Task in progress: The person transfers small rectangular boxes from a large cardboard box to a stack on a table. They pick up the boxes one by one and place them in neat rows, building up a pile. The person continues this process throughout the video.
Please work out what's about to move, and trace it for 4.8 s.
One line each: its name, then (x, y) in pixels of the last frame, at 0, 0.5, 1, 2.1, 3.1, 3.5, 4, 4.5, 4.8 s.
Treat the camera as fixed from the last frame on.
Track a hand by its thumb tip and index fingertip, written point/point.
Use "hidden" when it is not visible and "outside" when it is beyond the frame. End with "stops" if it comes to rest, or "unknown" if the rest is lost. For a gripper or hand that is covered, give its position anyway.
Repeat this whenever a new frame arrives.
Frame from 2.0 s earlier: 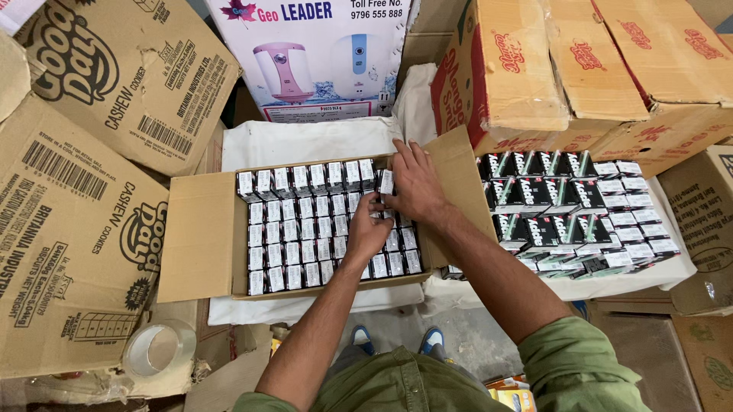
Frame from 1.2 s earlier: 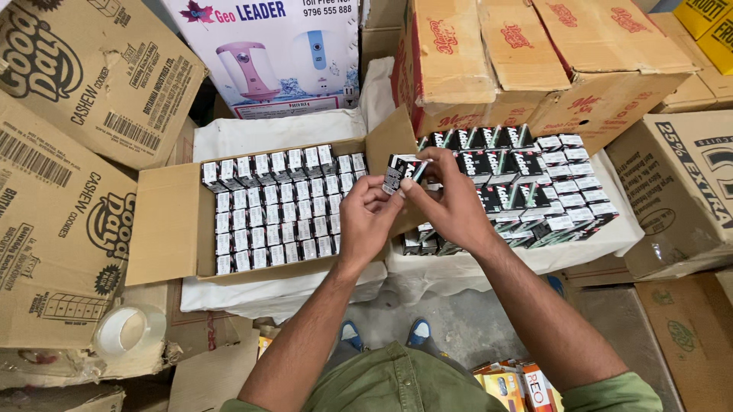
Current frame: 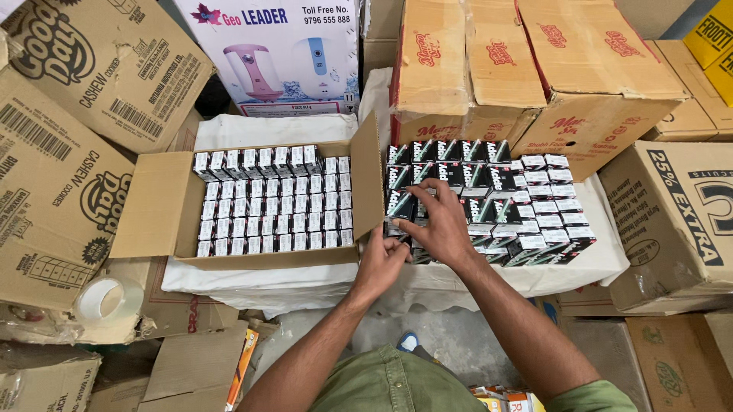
small black Addo box: (312, 157) (312, 157) (312, 157) (313, 157) (331, 197) (387, 228) (442, 211) (433, 202) (433, 202)
left hand: (408, 245)/(388, 220) (408, 248)/(390, 222) (388, 244)/(400, 230) (302, 178)/(306, 172) (325, 212)/(324, 198) (398, 243)/(382, 227) (428, 247)/(426, 236) (414, 237)/(412, 225) (417, 239)/(416, 223)
right hand: (399, 224)/(407, 189) (400, 223)/(409, 189) (385, 209)/(392, 167) (309, 172)/(308, 144) (336, 206)/(333, 175) (387, 261)/(393, 203) (439, 234)/(447, 193) (433, 214)/(442, 187) (432, 218)/(437, 190)

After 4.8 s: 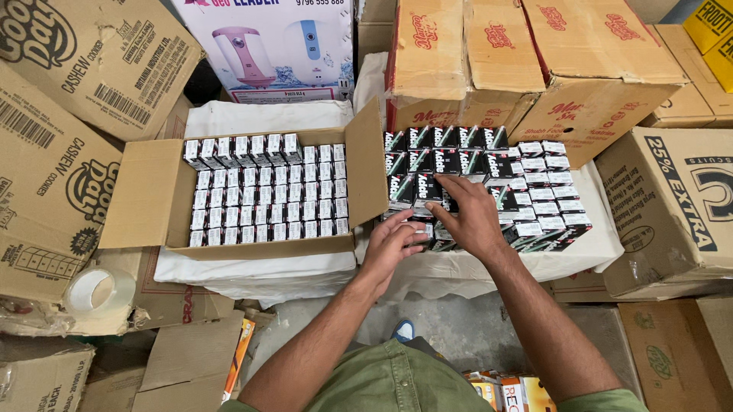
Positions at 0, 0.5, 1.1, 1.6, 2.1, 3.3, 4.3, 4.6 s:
small black Addo box: (291, 145) (291, 145) (291, 145) (288, 146) (298, 154) (372, 186) (459, 191) (456, 188)
left hand: (413, 227)/(411, 211) (390, 206)/(397, 200) (287, 185)/(290, 175) (280, 170)/(275, 156) (285, 172)/(284, 162) (354, 196)/(367, 199) (435, 221)/(441, 217) (434, 222)/(437, 206)
right hand: (428, 205)/(433, 178) (415, 183)/(416, 160) (291, 177)/(287, 154) (288, 158)/(283, 128) (298, 164)/(288, 139) (355, 197)/(370, 159) (460, 210)/(472, 174) (465, 206)/(470, 170)

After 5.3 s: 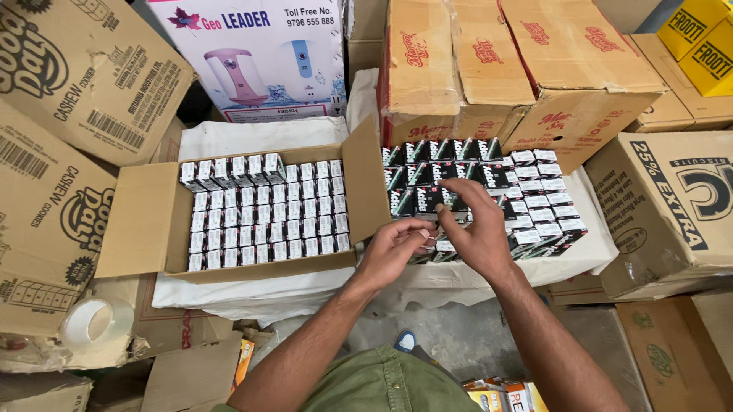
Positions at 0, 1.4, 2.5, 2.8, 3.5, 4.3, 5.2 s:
small black Addo box: (274, 165) (278, 169) (291, 191) (291, 183) (437, 218) (482, 201) (477, 198)
left hand: (427, 232)/(435, 222) (260, 177)/(260, 174) (265, 198)/(274, 191) (273, 193)/(270, 198) (419, 218)/(420, 222) (467, 233)/(467, 223) (454, 235)/(460, 228)
right hand: (442, 206)/(439, 180) (275, 185)/(276, 155) (281, 204)/(291, 179) (286, 198)/(294, 165) (430, 247)/(445, 196) (480, 223)/(497, 182) (489, 217)/(488, 191)

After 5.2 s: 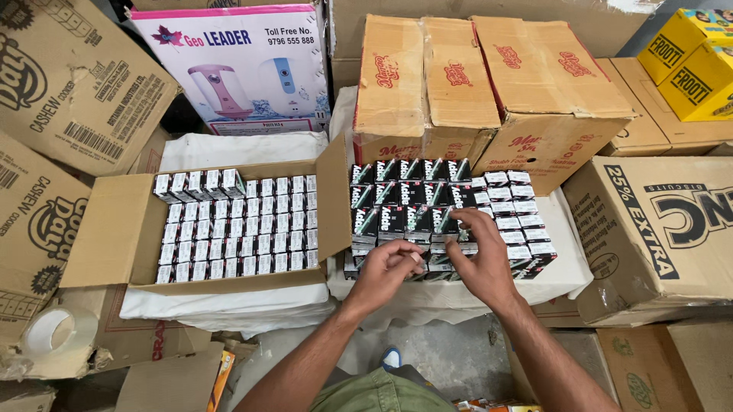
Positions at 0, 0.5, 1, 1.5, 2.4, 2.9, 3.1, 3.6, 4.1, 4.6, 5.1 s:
small black Addo box: (231, 181) (231, 181) (231, 181) (229, 179) (241, 191) (298, 234) (351, 250) (478, 257) (475, 221) (474, 221) (463, 218)
left hand: (416, 258)/(423, 251) (311, 257)/(319, 260) (226, 232)/(233, 215) (198, 199)/(208, 193) (220, 194)/(233, 197) (278, 220)/(292, 240) (332, 243)/(338, 263) (441, 263)/(458, 275) (457, 242)/(470, 251) (453, 250)/(463, 250) (421, 257)/(435, 251)
right hand: (450, 241)/(450, 215) (333, 252)/(322, 245) (227, 240)/(227, 210) (222, 195)/(224, 169) (214, 201)/(238, 177) (265, 258)/(301, 207) (325, 270)/(357, 225) (454, 272)/(486, 239) (460, 243)/(485, 200) (457, 241)/(485, 205) (458, 236)/(472, 208)

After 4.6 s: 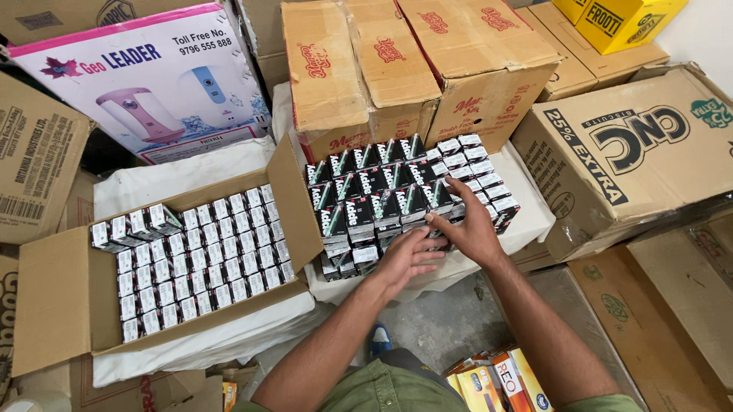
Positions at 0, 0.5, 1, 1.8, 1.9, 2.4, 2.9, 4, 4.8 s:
small black Addo box: (161, 219) (161, 219) (161, 219) (161, 219) (161, 219) (172, 222) (189, 218) (385, 229) (441, 159)
left hand: (426, 228)/(435, 225) (396, 245)/(409, 235) (257, 229)/(280, 214) (147, 258)/(156, 247) (142, 253)/(145, 242) (147, 245)/(146, 236) (160, 230)/(180, 227) (360, 236)/(379, 248) (451, 190)/(430, 161)
right hand: (428, 219)/(446, 177) (427, 215)/(434, 184) (304, 223)/(295, 195) (180, 249)/(180, 223) (168, 241)/(169, 212) (163, 238)/(161, 207) (160, 228)/(167, 201) (388, 259)/(388, 207) (444, 174)/(446, 139)

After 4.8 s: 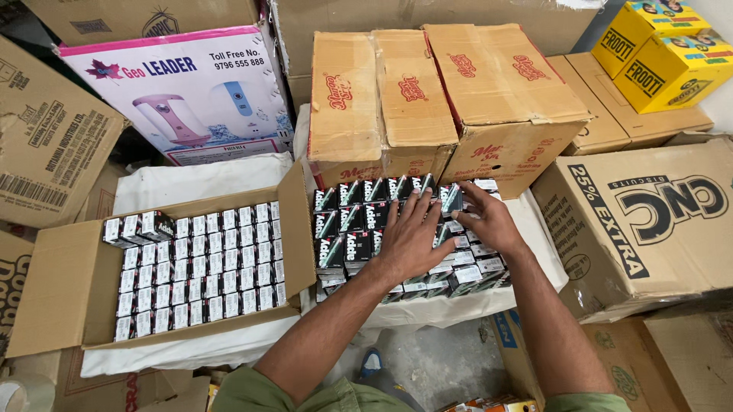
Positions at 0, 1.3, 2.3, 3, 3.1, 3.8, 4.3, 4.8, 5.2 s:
small black Addo box: (454, 199) (453, 189) (444, 186) stops
left hand: (457, 236)/(440, 202) (456, 236)/(440, 201) (454, 231)/(438, 199) (426, 228)/(429, 195) (416, 235)/(421, 197) (192, 251)/(198, 228) (132, 256)/(135, 241) (122, 248)/(120, 238) (125, 247)/(133, 236)
right hand: (454, 216)/(461, 180) (462, 198)/(456, 171) (450, 194)/(449, 172) (439, 197)/(442, 169) (422, 202)/(420, 174) (209, 248)/(195, 219) (151, 246)/(142, 222) stops

